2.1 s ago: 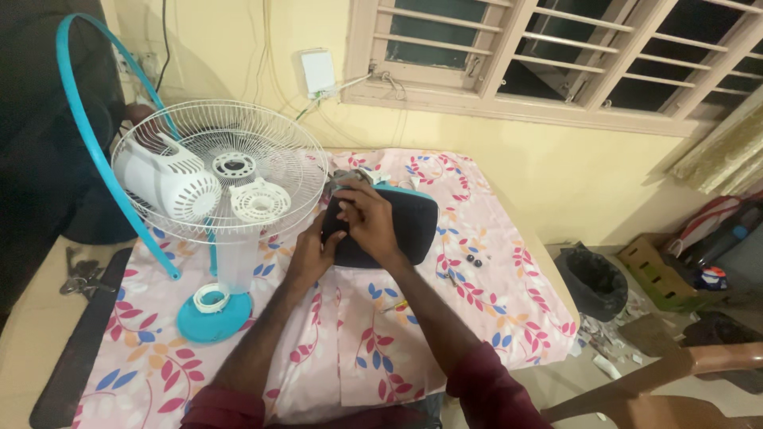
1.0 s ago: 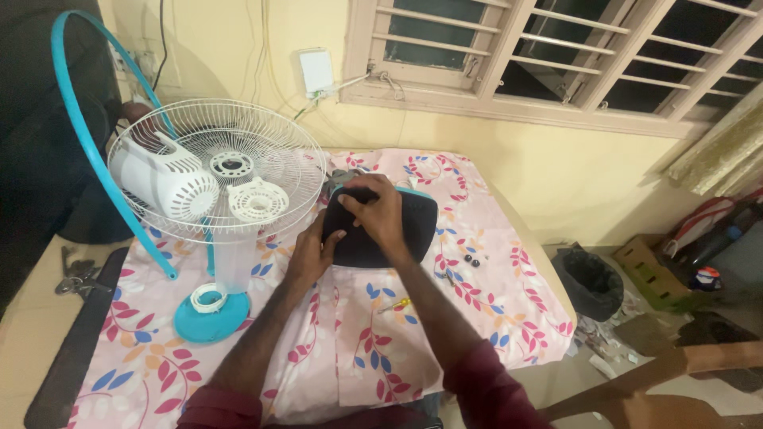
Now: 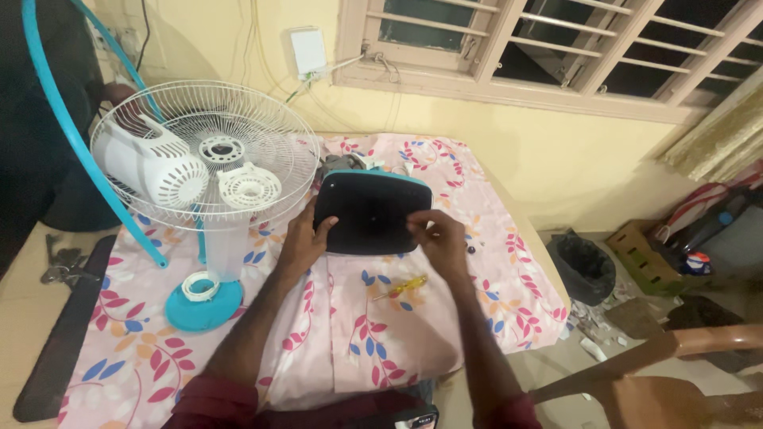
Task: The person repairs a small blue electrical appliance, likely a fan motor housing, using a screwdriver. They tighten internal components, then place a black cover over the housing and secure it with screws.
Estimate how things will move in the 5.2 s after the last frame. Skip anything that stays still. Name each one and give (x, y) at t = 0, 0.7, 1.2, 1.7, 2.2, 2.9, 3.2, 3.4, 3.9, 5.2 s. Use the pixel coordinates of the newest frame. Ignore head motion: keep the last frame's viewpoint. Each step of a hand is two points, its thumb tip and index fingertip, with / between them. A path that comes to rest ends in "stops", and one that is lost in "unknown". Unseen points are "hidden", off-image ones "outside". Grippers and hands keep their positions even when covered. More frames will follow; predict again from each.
yellow-handled screwdriver: (403, 287) (366, 213) (355, 213) (356, 211) (356, 212) (351, 211) (344, 199) (342, 195) hidden (344, 197)
right hand: (412, 229)/(412, 222) (370, 230)/(373, 213) (348, 211)/(352, 200) (349, 209)/(352, 197) (348, 210)/(351, 197) (346, 211)/(348, 199) (342, 199)/(348, 208) (339, 199)/(350, 205) (344, 196)/(352, 202) (348, 199)/(364, 203)

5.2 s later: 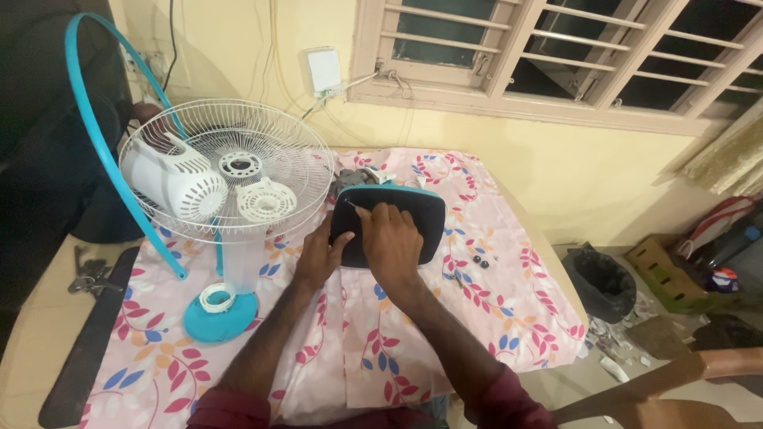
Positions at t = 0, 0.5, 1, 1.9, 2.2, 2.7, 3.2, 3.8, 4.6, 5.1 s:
yellow-handled screwdriver: (356, 210) (359, 218) (356, 210) (357, 213) (357, 213) (356, 214) (353, 213) (360, 215) (395, 295) (395, 295)
right hand: (360, 211)/(376, 216) (349, 219)/(371, 224) (355, 218)/(357, 211) (355, 220)/(370, 216) (354, 213)/(370, 231) (357, 225)/(364, 218) (341, 221)/(359, 230) (356, 225)/(374, 230) (483, 262)/(483, 255) (479, 252)/(480, 247)

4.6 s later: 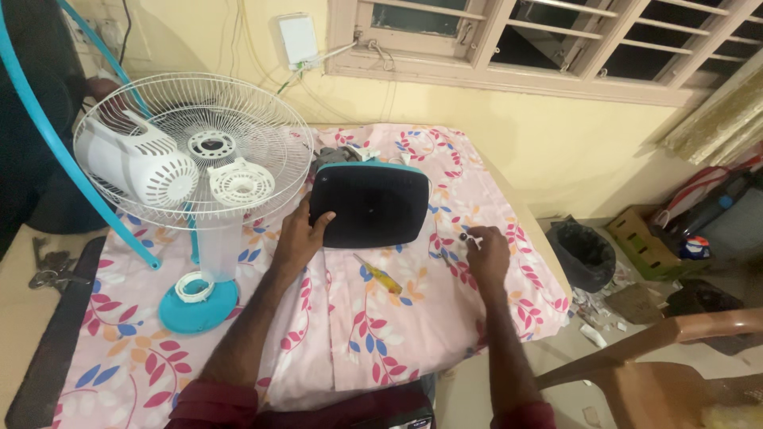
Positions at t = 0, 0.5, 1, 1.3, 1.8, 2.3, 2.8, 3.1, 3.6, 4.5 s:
blue fan base with black cover: (370, 206) (369, 204) (361, 197) (359, 194) (359, 196) (362, 196) stops
small black rubber foot: (464, 236) (460, 233) (413, 231) (418, 231) (410, 232) (410, 233) (405, 237) (406, 238) (408, 234) (409, 232)
left hand: (334, 213)/(315, 189) (333, 211)/(317, 190) (319, 201)/(303, 183) (316, 198)/(305, 182) (318, 200)/(307, 182) (321, 202)/(307, 180) (322, 202)/(303, 178) (321, 203)/(303, 179) (324, 204)/(302, 181) (326, 204)/(310, 182)
right hand: (468, 239)/(468, 232) (464, 229)/(465, 224) (417, 236)/(416, 227) (422, 236)/(421, 226) (411, 236)/(413, 227) (415, 237)/(417, 228) (415, 245)/(416, 233) (417, 246)/(417, 232) (414, 241)/(416, 232) (416, 236)/(417, 230)

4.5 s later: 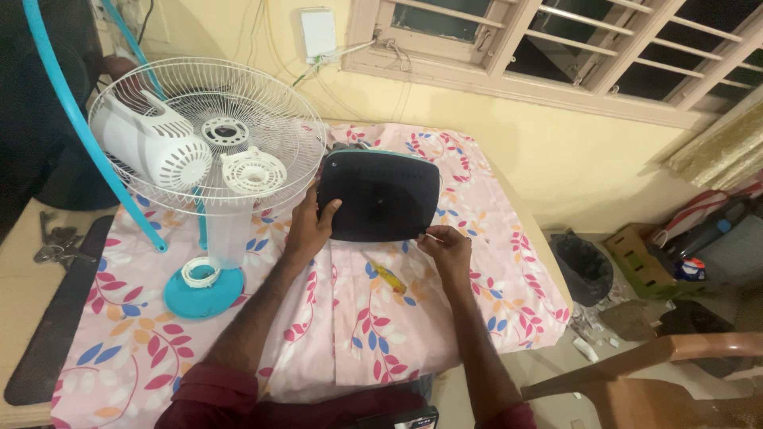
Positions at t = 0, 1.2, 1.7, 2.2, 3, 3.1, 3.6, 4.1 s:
yellow-handled screwdriver: (385, 274) (385, 274) (388, 269) (414, 263) (416, 240) (417, 231) (417, 244) (408, 261)
right hand: (424, 239)/(425, 232) (414, 249)/(425, 225) (393, 277)/(394, 265) (421, 275)/(423, 268) (417, 242)/(423, 234) (413, 234)/(420, 226) (415, 253)/(432, 237) (408, 267)/(416, 260)

